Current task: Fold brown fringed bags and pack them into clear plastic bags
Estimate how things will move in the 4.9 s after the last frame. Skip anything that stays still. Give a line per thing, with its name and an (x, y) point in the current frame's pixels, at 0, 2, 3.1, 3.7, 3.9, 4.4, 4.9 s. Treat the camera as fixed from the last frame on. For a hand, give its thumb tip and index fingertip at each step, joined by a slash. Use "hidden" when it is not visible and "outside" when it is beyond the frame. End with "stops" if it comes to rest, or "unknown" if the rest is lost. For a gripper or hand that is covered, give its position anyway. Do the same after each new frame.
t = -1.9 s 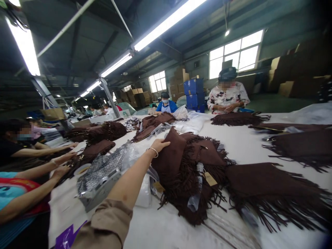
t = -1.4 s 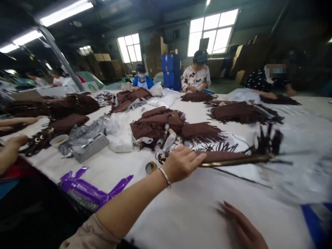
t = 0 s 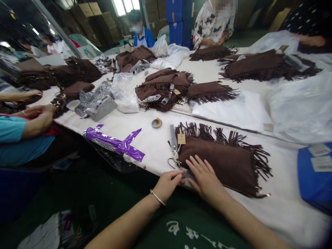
brown fringed bag: (219, 163) (219, 171) (217, 162) (219, 164) (220, 163) (221, 163) (219, 167)
left hand: (184, 175)/(186, 172) (181, 196)/(184, 192) (166, 146)/(165, 144) (151, 145)/(151, 143) (151, 183)/(154, 174) (203, 201)/(208, 191) (174, 173)/(177, 174)
right hand: (194, 177)/(190, 162) (201, 194)/(197, 179) (203, 175)/(189, 159) (205, 175)/(190, 160) (205, 172)/(190, 159) (204, 176)/(192, 162) (206, 175)/(190, 161)

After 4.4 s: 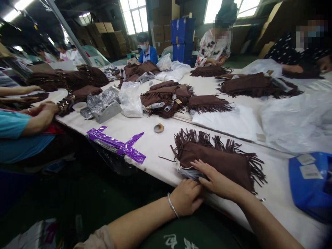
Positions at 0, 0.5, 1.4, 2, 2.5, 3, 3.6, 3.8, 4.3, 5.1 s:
brown fringed bag: (218, 165) (216, 169) (213, 161) (221, 160) (222, 162) (235, 162) (222, 157) (220, 158) (216, 159) (219, 156)
left hand: (202, 202)/(206, 191) (174, 173)/(177, 176) (180, 141)/(184, 139) (217, 175)/(223, 163) (233, 186)/(249, 183) (234, 184)/(255, 182) (207, 153)/(210, 149) (183, 142)/(181, 143) (199, 130)/(202, 139) (214, 177)/(223, 170)
right hand: (202, 178)/(192, 164) (204, 177)/(189, 164) (210, 180)/(192, 164) (236, 190)/(232, 175) (282, 208)/(248, 199) (296, 172)/(255, 156) (226, 165)/(232, 151) (241, 175)/(235, 161) (243, 144)/(234, 149) (235, 183)/(224, 173)

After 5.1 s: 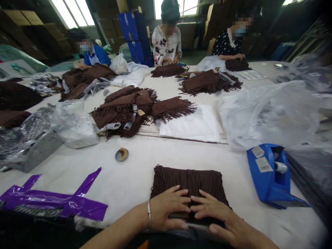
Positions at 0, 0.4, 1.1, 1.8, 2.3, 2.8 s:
brown fringed bag: (189, 192) hidden (199, 224) (189, 186) (174, 195) (158, 205)
left hand: (187, 236)/(196, 214) (173, 235)/(182, 212) (180, 238)/(191, 231) (144, 144)/(142, 139) unknown
right hand: (211, 232)/(198, 219) (205, 190)/(197, 174) (181, 190)/(175, 174) (180, 187)/(174, 173) unknown

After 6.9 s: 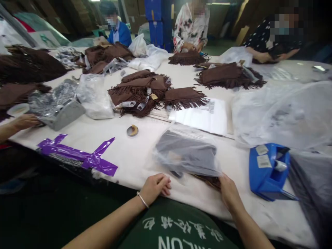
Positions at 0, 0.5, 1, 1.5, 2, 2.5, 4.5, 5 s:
brown fringed bag: (187, 156) (187, 155) (186, 153) (187, 151) (191, 154) (190, 148) hidden (192, 146)
clear plastic bag with printed text: (188, 151) (186, 147) (185, 152) (189, 151) (192, 156) (190, 154) hidden (193, 151)
left hand: (169, 175)/(170, 182) (216, 182)/(215, 181) (215, 181)/(213, 178) (221, 178)/(219, 172) (159, 162)/(166, 154) (149, 169)/(159, 157) unknown
right hand: (217, 170)/(210, 168) (220, 173)/(212, 170) (221, 175)/(216, 169) (227, 181)/(231, 171) (171, 172)/(166, 161) (178, 153)/(173, 145) (251, 190)/(252, 176) (271, 129)/(265, 133)

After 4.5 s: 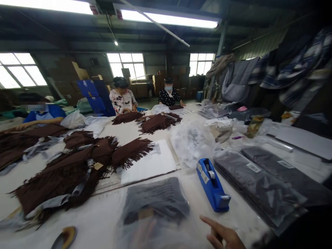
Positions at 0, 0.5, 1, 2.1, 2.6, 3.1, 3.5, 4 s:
clear plastic bag with printed text: hidden (156, 212) (156, 212) (156, 212) (156, 212) (156, 212) (161, 235) (164, 235)
small translucent packet: hidden hidden (183, 183) (157, 205) (163, 207) (169, 210) outside hidden
right hand: (208, 223)/(201, 206) (192, 156)/(192, 160) (187, 175)/(189, 183) (190, 171)/(191, 174) (194, 140)/(197, 137) (176, 207)/(173, 207) outside (151, 230)/(149, 215)

